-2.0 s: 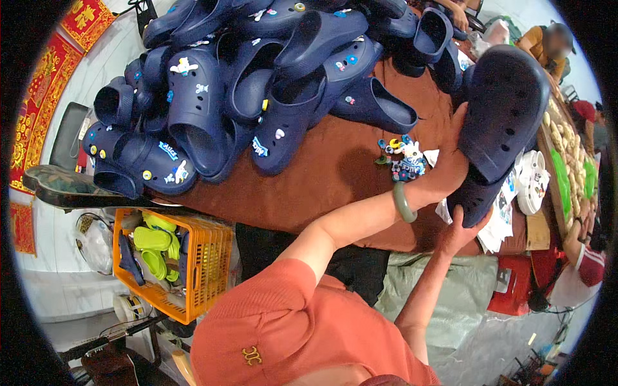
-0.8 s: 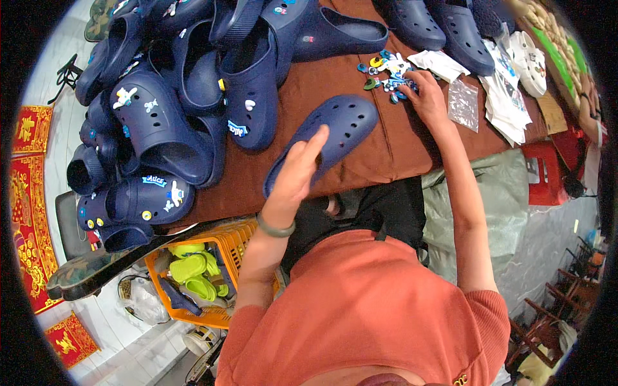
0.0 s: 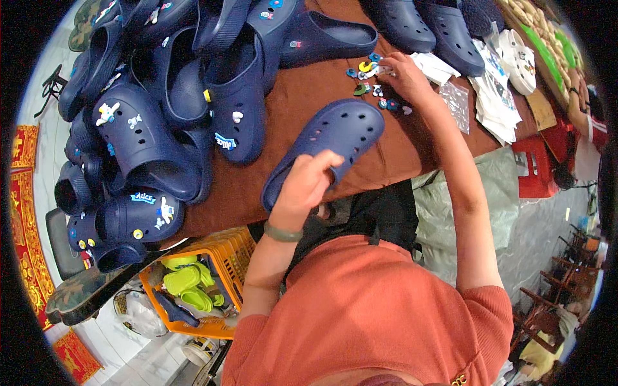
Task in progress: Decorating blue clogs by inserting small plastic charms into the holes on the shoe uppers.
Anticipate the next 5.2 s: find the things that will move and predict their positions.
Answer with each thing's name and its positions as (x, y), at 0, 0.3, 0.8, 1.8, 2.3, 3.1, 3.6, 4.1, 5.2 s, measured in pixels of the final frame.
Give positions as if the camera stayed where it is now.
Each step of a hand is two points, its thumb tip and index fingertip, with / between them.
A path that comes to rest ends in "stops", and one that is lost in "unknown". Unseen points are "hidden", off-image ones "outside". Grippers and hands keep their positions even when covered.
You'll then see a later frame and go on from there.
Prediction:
navy blue clog: (326, 150) (323, 157) (318, 164) (313, 158) (311, 161) (322, 165) (326, 171) (321, 165) (318, 140)
white bunny charm: (386, 68) (386, 92) (370, 141) (356, 125) (352, 124) (369, 141) (373, 148) (369, 142) (346, 109)
left hand: (336, 164)/(339, 166) (330, 185)/(344, 177) (352, 190)/(350, 176) (337, 170)/(345, 166) (343, 170)/(348, 175) (359, 200)/(355, 186) (365, 209)/(365, 174) (347, 203)/(351, 186) (310, 137)/(321, 125)
right hand: (384, 73)/(383, 59) (390, 99)/(389, 88) (379, 148)/(380, 130) (386, 138)/(366, 125) (385, 154)/(365, 126) (380, 147)/(366, 117) (377, 153)/(365, 118) (362, 145)/(358, 113) (458, 316)/(445, 305)

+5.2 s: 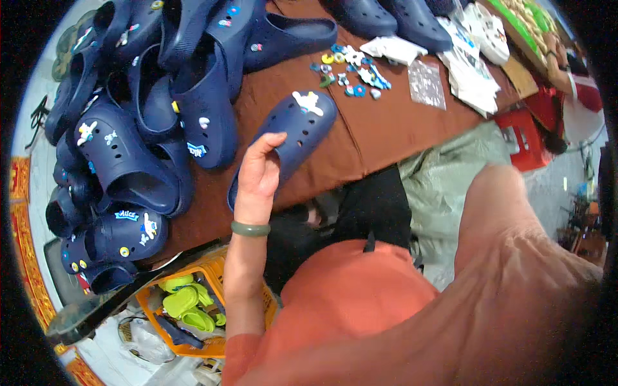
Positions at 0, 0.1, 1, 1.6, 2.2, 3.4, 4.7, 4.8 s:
navy blue clog: (288, 140) (284, 146) (285, 146) (287, 146) (279, 149) (289, 152) (285, 156) (284, 157)
white bunny charm: (308, 102) (305, 108) (307, 107) (310, 106) (306, 106) (324, 112) (319, 116) (318, 117)
blue flower charm: (359, 91) (359, 91) (359, 91) (343, 128) (323, 146) (324, 154) (330, 154) (331, 154)
left hand: (279, 137)/(290, 125) (279, 142)/(287, 131) (286, 137)/(293, 123) (279, 127)/(296, 123) (299, 151)/(310, 152) (310, 169)/(317, 167) (325, 176)/(325, 168) (324, 176)/(323, 164)
right hand: (460, 299)/(442, 288) (440, 280)/(425, 265) (401, 108)/(392, 100) (346, 130)/(344, 124) (330, 145)/(330, 133) (332, 156)/(338, 149) (363, 96)/(358, 89) (355, 93)/(352, 85)

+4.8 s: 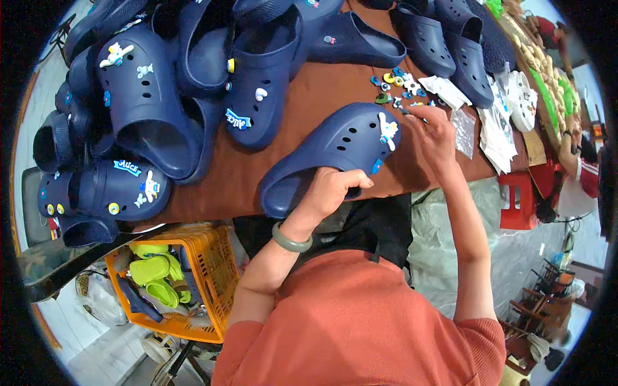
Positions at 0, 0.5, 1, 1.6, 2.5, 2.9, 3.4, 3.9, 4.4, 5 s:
navy blue clog: (331, 154) (324, 158) (327, 159) (322, 152) outside outside outside outside outside (226, 17)
navy blue clog: (425, 43) (425, 43) (425, 43) (425, 43) (425, 43) (425, 43) (425, 43) (428, 39) (429, 78) (346, 173)
white bunny charm: (388, 131) hidden hidden hidden outside outside outside outside outside outside
blue flower charm: (377, 167) (379, 169) (379, 174) (345, 113) outside hidden hidden hidden hidden outside
small pink and blue charm: (406, 112) (353, 129) (354, 135) (349, 123) outside outside outside outside outside outside
left hand: (365, 186)/(366, 174) (370, 186)/(366, 179) (370, 192)/(367, 189) (365, 176)/(362, 175) (278, 24)/(259, 15) outside outside (328, 168)/(324, 130) (255, 98)/(244, 73) (246, 74)/(219, 38)
right hand: (410, 118)/(410, 109) (368, 137)/(361, 129) (374, 152)/(361, 136) (368, 145)/(355, 128) (405, 143)/(407, 130) (387, 143)/(391, 135) (404, 124)/(407, 117) (422, 25)/(430, 20) (471, 121)/(478, 98) (353, 158)/(346, 126)

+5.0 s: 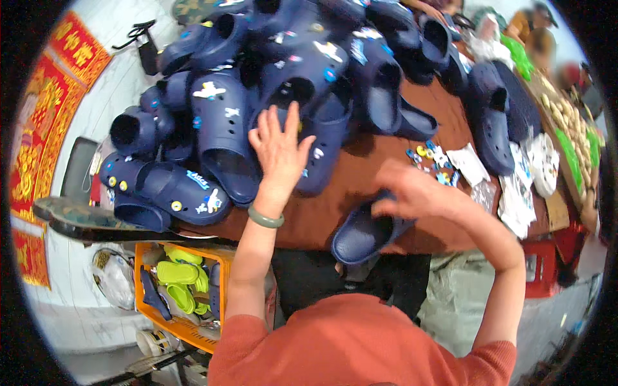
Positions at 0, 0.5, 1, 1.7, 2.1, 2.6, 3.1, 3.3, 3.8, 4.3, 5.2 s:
navy blue clog: (299, 82) (290, 54) (220, 15) (229, 9) stops
navy blue clog: (375, 227) (382, 217) (382, 217) (382, 217) (382, 217) (374, 233) (397, 204) (397, 204) (397, 204) (397, 204) (370, 213)
navy clog with charms: (377, 79) (391, 86) (387, 80) (241, 13) (257, 6) (308, 37) stops
white bunny charm: (328, 51) (306, 13) hidden hidden hidden hidden hidden hidden hidden hidden hidden
blue flower charm: (329, 74) (306, 36) hidden hidden hidden hidden hidden hidden hidden hidden hidden
small pink and blue charm: (295, 58) (271, 35) hidden hidden hidden hidden hidden hidden hidden hidden hidden
left hand: (310, 135)/(295, 103) (304, 87)/(292, 81) (215, 33)/(198, 36) (231, 47)/(195, 8) (238, 25)/(220, 6) (287, 35)/(263, 12) (378, 43)/(365, 39) (423, 69)/(412, 64) (336, 43)/(327, 43) (330, 64)/(325, 71) (371, 200)/(381, 200)
right hand: (380, 214)/(379, 189) (388, 104)/(407, 97) (386, 78)/(385, 73) outside outside (379, 199)/(376, 186) (286, 171)/(300, 160) (324, 159)/(345, 154) (290, 287)/(301, 270) (321, 197)/(330, 162) (447, 170)/(448, 163)

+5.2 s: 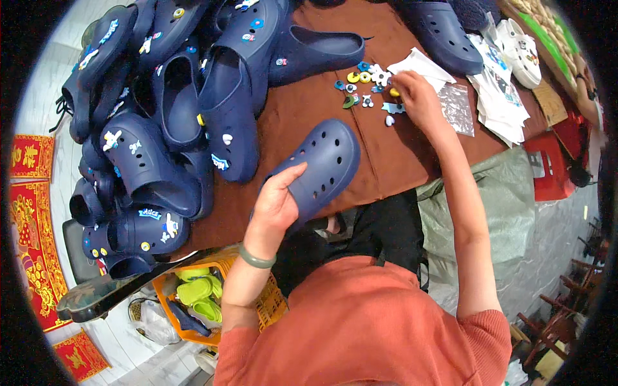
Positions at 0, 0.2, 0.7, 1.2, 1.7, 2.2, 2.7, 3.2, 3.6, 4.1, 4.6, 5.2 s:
white bunny charm: (380, 75) (379, 72) (343, 123) (328, 140) (329, 137) (347, 152) (350, 153) (349, 147) (340, 137) (340, 137) (333, 137) (328, 143)
round yellow charm: (395, 93) (395, 93) (395, 93) (395, 93) (395, 93) (395, 93) (395, 93) (395, 93) (395, 93) (395, 93) (395, 93) (370, 106)
left hand: (302, 160)/(319, 153) (282, 142)/(319, 140) (276, 143)/(323, 139) (287, 147)/(322, 140) (292, 153)/(320, 143) (302, 169)/(336, 152) (311, 171)/(342, 157) (314, 165)/(336, 154) (299, 154)/(319, 148) (296, 150)/(320, 144) (286, 146)/(316, 140) (285, 148)/(325, 140)
right hand: (393, 86)/(392, 77) (384, 74)/(388, 64) (355, 127)/(360, 111) (356, 158)/(350, 138) (354, 157)/(349, 136) (361, 148)/(356, 105) (356, 155)/(356, 117) (356, 148)/(350, 124) (360, 125)/(362, 115) (402, 111)/(403, 101) (404, 110)/(405, 98) (383, 106)/(384, 94)

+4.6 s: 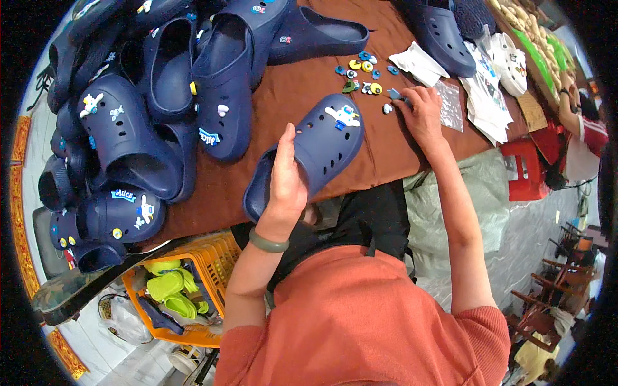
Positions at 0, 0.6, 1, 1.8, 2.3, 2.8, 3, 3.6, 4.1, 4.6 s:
navy blue clog: (311, 152) (310, 155) (308, 156) (307, 153) (306, 153) (303, 153) (299, 155) (305, 156) (304, 170) (306, 172)
round yellow charm: (376, 89) (372, 92) (341, 147) (337, 155) (335, 160) (331, 160) (320, 164) (314, 172) (313, 183) (319, 183)
round yellow charm: (367, 67) (367, 67) (367, 67) (367, 67) (367, 67) (367, 67) (367, 67) (348, 95) (326, 130) (327, 135)
left hand: (286, 123)/(316, 121) (287, 124)/(326, 121) (288, 122)/(330, 123) (340, 155)/(341, 145) (338, 158)/(340, 142) (340, 161)/(341, 145) (340, 159)/(341, 135) (340, 159)/(343, 133) (332, 171)/(341, 147) (330, 167)/(339, 155)
right hand: (399, 102)/(401, 91) (379, 96)/(382, 84) (363, 150)/(365, 139) (358, 177)/(343, 162) (349, 162)/(357, 159) (346, 159)/(361, 154) (348, 136)/(356, 135) (363, 64)/(361, 56) (339, 135)/(330, 121) (336, 140)/(323, 129)

